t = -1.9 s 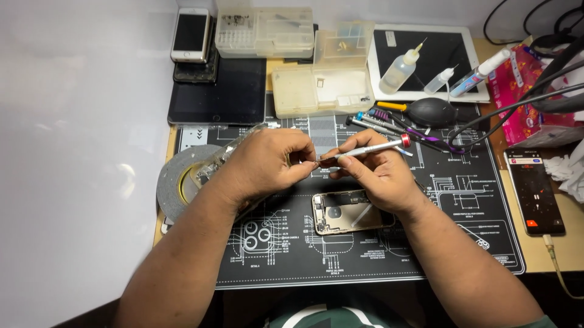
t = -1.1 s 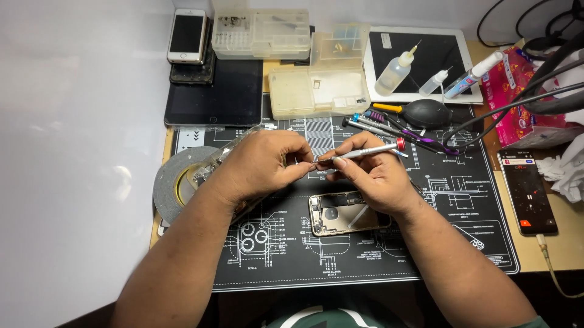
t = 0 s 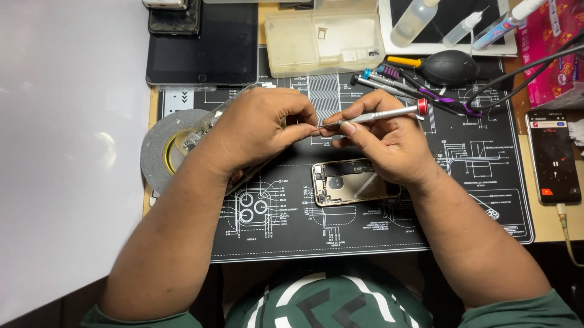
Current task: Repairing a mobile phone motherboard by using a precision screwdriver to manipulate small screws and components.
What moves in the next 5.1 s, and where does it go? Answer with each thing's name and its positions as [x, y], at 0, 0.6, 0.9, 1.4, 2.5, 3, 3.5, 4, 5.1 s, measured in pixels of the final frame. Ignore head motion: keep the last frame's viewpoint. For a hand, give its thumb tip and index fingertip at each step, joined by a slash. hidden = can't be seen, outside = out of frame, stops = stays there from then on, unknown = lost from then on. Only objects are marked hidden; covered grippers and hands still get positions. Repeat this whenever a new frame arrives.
silver precision screwdriver with red cap: [378, 116] [378, 117] [393, 110] [405, 102] [476, 177] [457, 192] [442, 200] [457, 196] [367, 93]
left hand: [312, 128]/[311, 127] [314, 131]/[311, 129] [308, 128]/[308, 126] [306, 125]/[307, 123] [301, 122]/[307, 119] [301, 125]/[305, 125] [310, 160]/[310, 152] [300, 144]/[306, 137] [251, 99]/[237, 116]
right hand: [348, 127]/[347, 116] [347, 126]/[346, 115] [361, 118]/[362, 106] [372, 109]/[375, 99] [448, 175]/[450, 163] [429, 189]/[431, 179] [412, 199]/[411, 191] [425, 195]/[425, 186] [335, 107]/[338, 95]

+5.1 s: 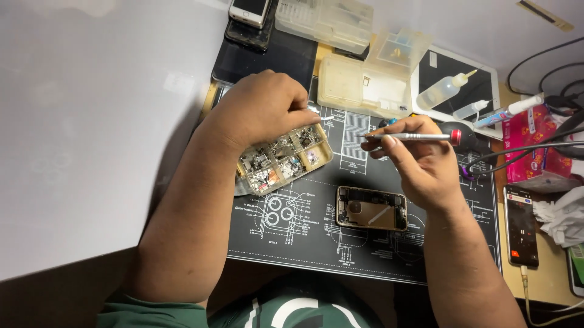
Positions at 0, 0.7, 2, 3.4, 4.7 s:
silver precision screwdriver with red cap: [412, 137] [395, 145] [382, 150] [367, 149] [374, 143]
small clump of tiny metal screws and parts: hidden hidden [325, 132] [338, 142] [339, 143]
left hand: [310, 116]/[294, 128] [301, 135]/[301, 141] [315, 130]/[321, 131] [330, 142]/[339, 141] [304, 129]/[315, 129]
right hand: [384, 141]/[385, 133] [369, 147]/[369, 140] [366, 147]/[357, 156] [341, 152]/[336, 142] [344, 144]/[341, 144]

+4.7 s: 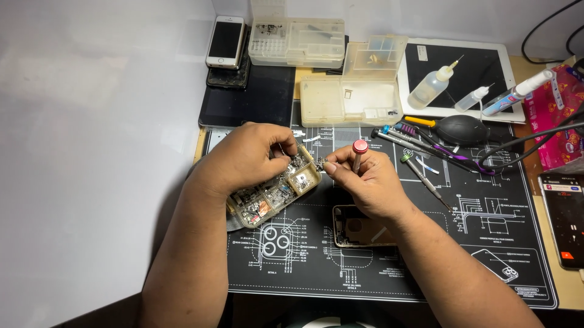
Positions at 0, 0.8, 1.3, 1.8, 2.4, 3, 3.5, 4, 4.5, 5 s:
silver precision screwdriver with red cap: [358, 159] [355, 153] [351, 151] [348, 157] [343, 160] [341, 160] [344, 160] [344, 159] [341, 161] [339, 161]
small clump of tiny metal screws and parts: [321, 165] [320, 161] [316, 162] [310, 158] [307, 159] [306, 158] [308, 156] [309, 157] stops
left hand: [282, 159]/[294, 157] [309, 167]/[309, 151] [314, 164]/[323, 155] [303, 162]/[311, 158] [302, 162]/[309, 162] [298, 161]/[309, 160] [301, 158]/[309, 160] [302, 158]/[307, 163] [300, 160]/[309, 161] [302, 163]/[307, 164]
right hand: [327, 166]/[325, 166] [327, 162]/[325, 166] [324, 161]/[321, 166] [320, 163]/[315, 165] [316, 162]/[311, 159] [318, 161]/[312, 157] [320, 165]/[317, 158] [319, 164]/[315, 158] [318, 164]/[314, 161] [316, 164]/[313, 164]

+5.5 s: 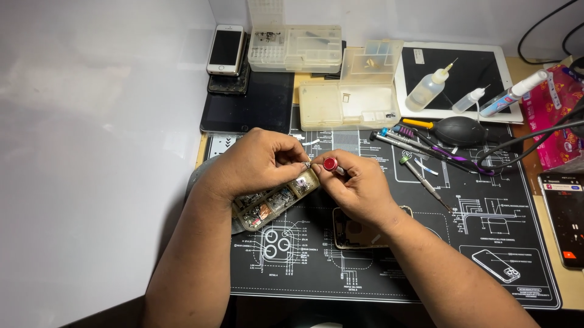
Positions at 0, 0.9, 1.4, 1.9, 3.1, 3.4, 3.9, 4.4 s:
silver precision screwdriver with red cap: [338, 169] [330, 167] [330, 168] [329, 167] [371, 170] [378, 165] [403, 148] [393, 155]
left hand: [300, 167]/[305, 168] [299, 166]/[305, 169] [299, 166]/[305, 169] [298, 168]/[304, 171] [286, 165]/[295, 163] [289, 164]/[297, 159] [290, 157]/[299, 157] [289, 152]/[298, 156]
right hand: [317, 164]/[311, 167] [321, 163]/[314, 169] [319, 162]/[314, 168] [324, 166]/[316, 170] [373, 177]/[367, 174] [373, 167]/[370, 171] [383, 145]/[379, 165] [371, 155]/[376, 168]

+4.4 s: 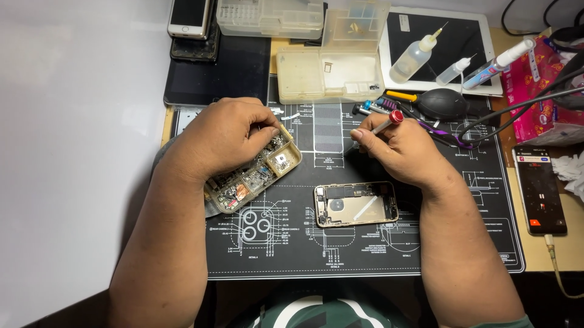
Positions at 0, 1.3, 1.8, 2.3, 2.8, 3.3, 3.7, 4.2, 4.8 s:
silver precision screwdriver with red cap: [378, 129] [376, 124] [371, 126] [368, 126] [366, 127] [379, 122] [461, 182] [453, 222] [447, 223]
tiny screw: hidden [321, 139] [319, 142] [319, 142] [318, 143] [326, 136] [411, 183] [402, 218] [399, 220]
left hand: [268, 127]/[278, 131] [317, 151]/[318, 140] [312, 142]/[314, 142] [313, 144]/[314, 145] [311, 145]/[313, 146] [311, 145]/[311, 140] [312, 150]/[311, 146] [335, 186]/[338, 188] [332, 238]/[321, 174]
right hand: [356, 129]/[360, 143] [352, 134]/[351, 124] [347, 136]/[343, 127] [346, 137]/[341, 127] [345, 138]/[340, 128] [356, 132]/[352, 122] [429, 186]/[425, 175] [424, 221]/[422, 213] [419, 221]/[417, 215]

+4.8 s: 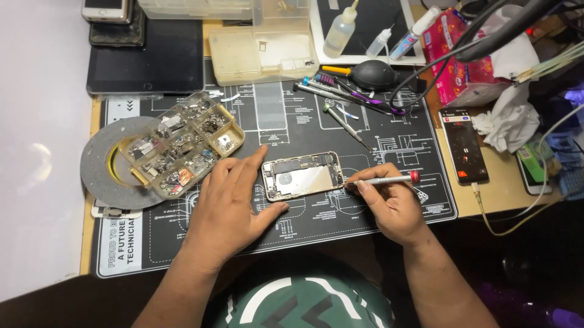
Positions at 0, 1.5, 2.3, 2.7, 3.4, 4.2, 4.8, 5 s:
silver precision screwdriver with red cap: [385, 180] [316, 185] [310, 185] [304, 182] [297, 182] [298, 180] [285, 186] [288, 183]
left hand: [281, 209]/[263, 148] [265, 207]/[265, 151] [253, 210]/[266, 153] [254, 211]/[266, 154] [253, 211]/[266, 154] [256, 209]/[266, 153] stops
right hand: [361, 182]/[359, 178] [291, 194]/[290, 189] [288, 190]/[285, 185] [284, 192]/[287, 186] [284, 189]/[279, 187] [289, 191]/[311, 145] [280, 199]/[275, 172] [288, 184]/[277, 165]

